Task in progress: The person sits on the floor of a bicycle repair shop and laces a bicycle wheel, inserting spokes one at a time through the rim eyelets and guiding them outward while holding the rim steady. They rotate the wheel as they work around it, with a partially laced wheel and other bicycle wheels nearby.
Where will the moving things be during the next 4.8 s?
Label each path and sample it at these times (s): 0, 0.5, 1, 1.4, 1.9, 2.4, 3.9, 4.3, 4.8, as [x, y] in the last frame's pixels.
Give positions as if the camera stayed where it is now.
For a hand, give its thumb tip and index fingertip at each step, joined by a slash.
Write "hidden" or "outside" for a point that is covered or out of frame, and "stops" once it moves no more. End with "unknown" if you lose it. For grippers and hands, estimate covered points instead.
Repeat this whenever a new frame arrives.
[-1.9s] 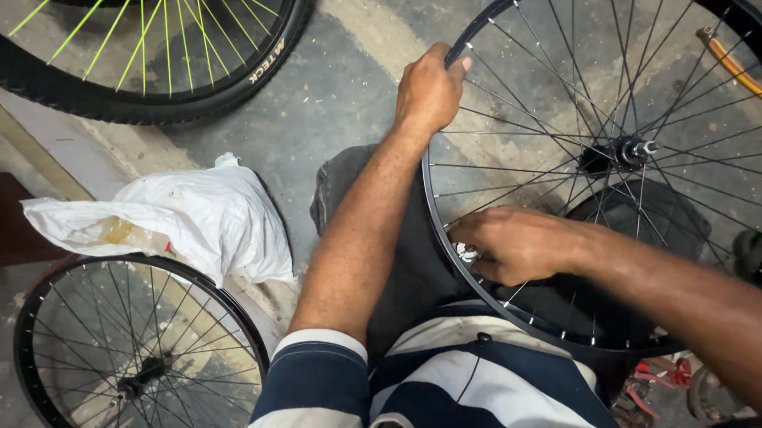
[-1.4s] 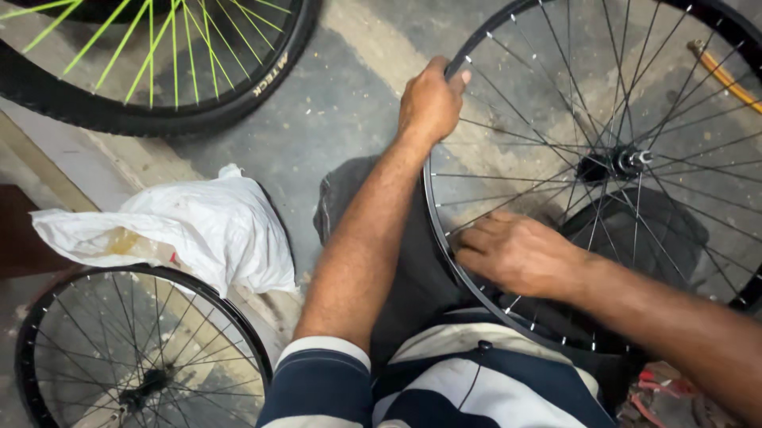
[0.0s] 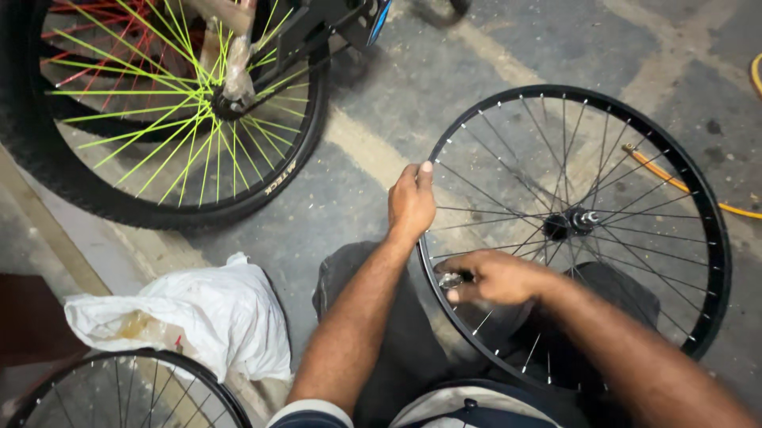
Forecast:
black spoked bicycle wheel without tire: [569, 228] [572, 228] [566, 222] [566, 224] [556, 220] [573, 219] [556, 218] stops
right hand: [447, 304]/[429, 273] [459, 289]/[462, 281] [457, 291]/[451, 271] [450, 300]/[437, 272] [452, 293]/[450, 276] [458, 283]/[460, 265] [447, 276]/[449, 270] [459, 289]/[454, 275] [441, 286]/[442, 276]

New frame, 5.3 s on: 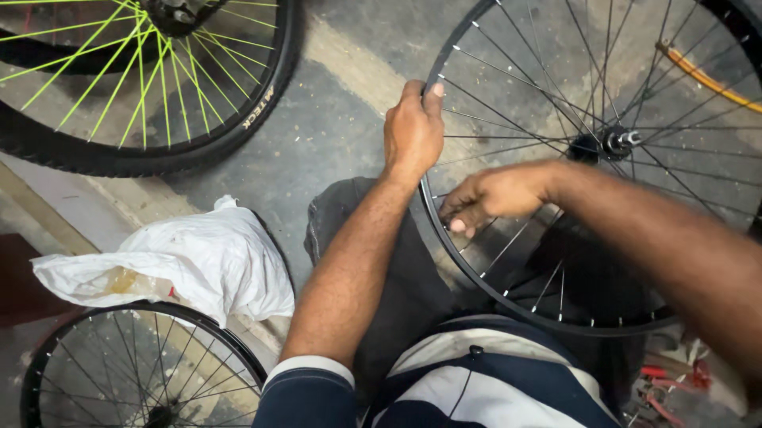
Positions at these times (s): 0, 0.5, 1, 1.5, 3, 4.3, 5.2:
black spoked bicycle wheel without tire: [599, 147] [597, 144] [598, 141] [596, 140] [605, 175] [613, 153] [598, 157]
small round metal spoke wrench: [449, 222] [455, 220] [451, 218] [455, 215] [481, 295] [460, 228] [453, 234]
left hand: [437, 87]/[426, 90] [439, 83]/[427, 88] [437, 83]/[426, 86] [438, 79]/[427, 82] [451, 85]/[435, 82] [431, 71]/[435, 83] [430, 73]/[428, 78]
right hand: [452, 231]/[440, 227] [465, 238]/[469, 218] [454, 228]/[458, 233] [462, 233]/[466, 206] [485, 309]/[486, 289] [471, 255]/[457, 221] [464, 249]/[459, 218]

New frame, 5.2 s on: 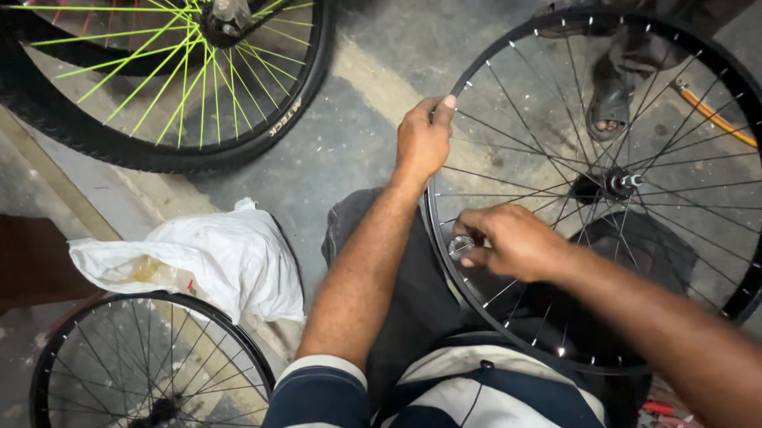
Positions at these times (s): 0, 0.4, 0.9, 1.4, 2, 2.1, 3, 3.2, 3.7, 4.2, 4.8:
black spoked bicycle wheel without tire: [601, 187] [601, 187] [605, 188] [594, 189] [611, 172] [612, 170] [605, 191] [608, 188] [605, 188] [610, 189] [608, 207]
small round metal spoke wrench: [461, 247] [457, 246] [465, 246] [465, 234] hidden hidden [465, 242] [463, 245] [467, 246] [471, 247] [487, 281]
left hand: [451, 99]/[448, 103] [451, 100]/[446, 105] [455, 100]/[451, 105] [449, 96]/[443, 104] [470, 74]/[457, 81] [472, 72]/[457, 77] [452, 99]/[447, 105] [456, 100]/[450, 103] [454, 106]/[446, 110] [458, 103]/[450, 105] [471, 114]/[454, 110]
right hand: [471, 262]/[468, 233] [466, 267]/[470, 249] [472, 272]/[461, 246] [469, 261]/[463, 232] unknown

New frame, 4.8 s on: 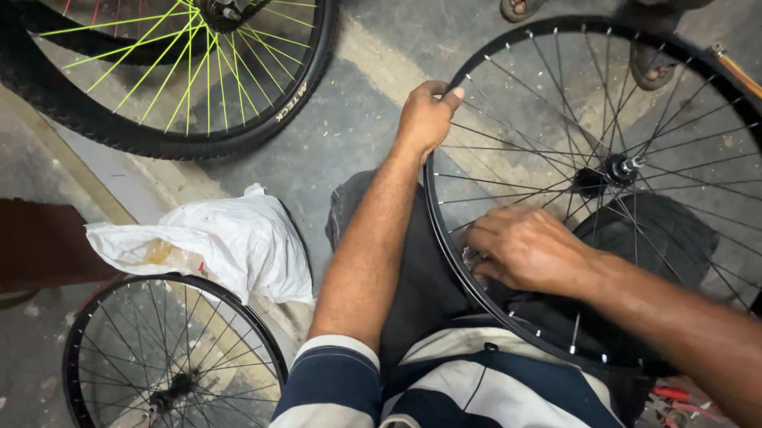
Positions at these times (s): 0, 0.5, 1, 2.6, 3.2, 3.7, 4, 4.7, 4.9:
black spoked bicycle wheel without tire: [604, 182] [626, 161] [626, 162] [614, 41] [614, 110] [608, 39] [634, 147] [647, 172] [643, 172]
small round metal spoke wrench: [472, 256] [480, 266] [461, 212] hidden hidden hidden hidden [477, 206] [504, 202]
left hand: [461, 88]/[447, 86] [469, 84]/[459, 78] [466, 80]/[461, 81] [470, 62]/[461, 78] [470, 64]/[466, 75] [466, 47]/[458, 57] [478, 60]/[468, 77] [470, 77]/[469, 105] [481, 77]/[480, 92]
right hand: [481, 274]/[473, 246] [485, 279]/[486, 258] [465, 217]/[471, 204] [445, 158]/[453, 147] [468, 190]/[466, 181] unknown

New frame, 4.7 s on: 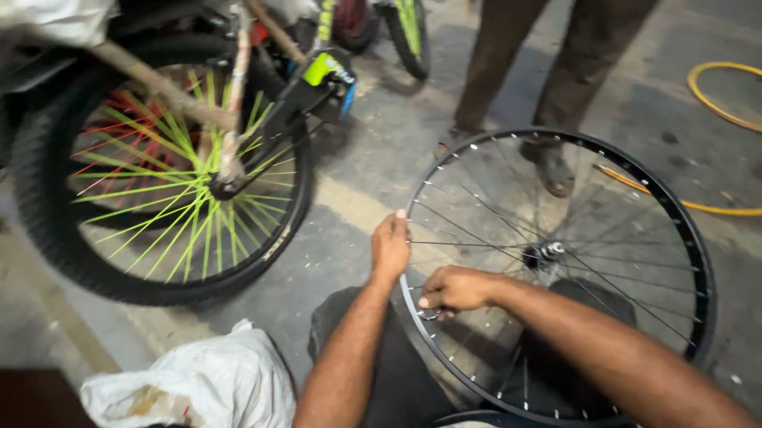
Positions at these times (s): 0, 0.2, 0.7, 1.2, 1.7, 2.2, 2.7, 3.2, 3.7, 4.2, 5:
black spoked bicycle wheel without tire: [550, 264] [548, 264] [564, 250] [716, 226] outside outside [731, 274] [627, 252] [623, 237] [607, 224] [631, 229]
small round metal spoke wrench: [429, 311] [450, 305] [548, 278] [625, 270] [723, 261] outside [760, 292] outside [644, 209] [634, 198] [653, 201]
left hand: [401, 212]/[407, 232] [409, 212]/[413, 221] [427, 211]/[414, 204] [617, 177]/[583, 138] outside [734, 352]/[723, 258] [659, 303]/[643, 256] [588, 268]/[578, 229] [589, 250]/[585, 207] [459, 213]/[445, 205] [484, 247]/[465, 236]
right hand: [420, 308]/[434, 313] [445, 298]/[448, 298] [542, 271]/[548, 257] outside/[757, 187] outside outside outside/[737, 282] outside [639, 208]/[647, 204] [628, 201]/[640, 196] [645, 200]/[654, 198]

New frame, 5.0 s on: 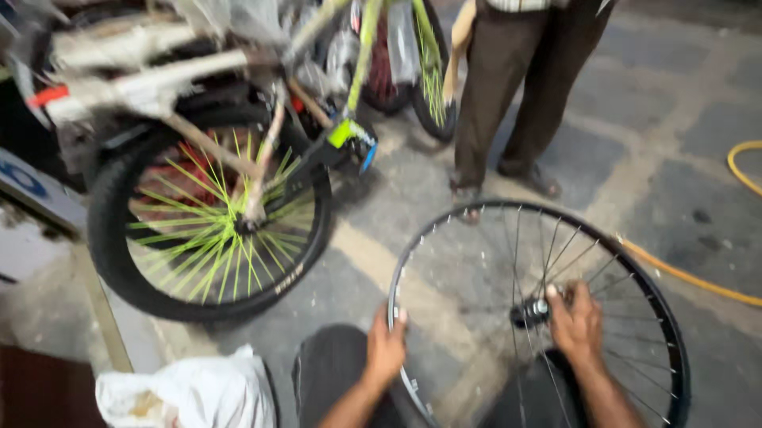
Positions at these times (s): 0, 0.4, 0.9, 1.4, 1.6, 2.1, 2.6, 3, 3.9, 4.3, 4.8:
black spoked bicycle wheel without tire: [533, 315] [540, 339] [537, 330] [537, 327] [545, 329] [542, 330] [506, 333] [476, 323] [455, 325] stops
small round metal spoke wrench: [560, 291] [579, 321] [594, 319] [590, 324] [590, 335] [586, 339] [549, 324] [489, 328] [362, 382] [368, 386] [377, 392]
left hand: [404, 313]/[396, 302] [400, 296]/[403, 288] [399, 369]/[406, 358] [399, 328]/[407, 321] [405, 317]/[412, 313] [401, 311]/[410, 312] [388, 280]/[391, 283] [372, 273]/[377, 277] [363, 273]/[370, 278] [365, 276]/[371, 282] [366, 278]/[371, 283]
right hand: [549, 290]/[563, 289] [567, 314]/[585, 321] [588, 324]/[597, 325] [582, 323]/[593, 328] [581, 334]/[591, 337] [579, 340]/[591, 348] [544, 326]/[555, 330] [495, 333]/[497, 330] [371, 388]/[364, 380] [372, 390]/[373, 380] [384, 395]/[386, 380]

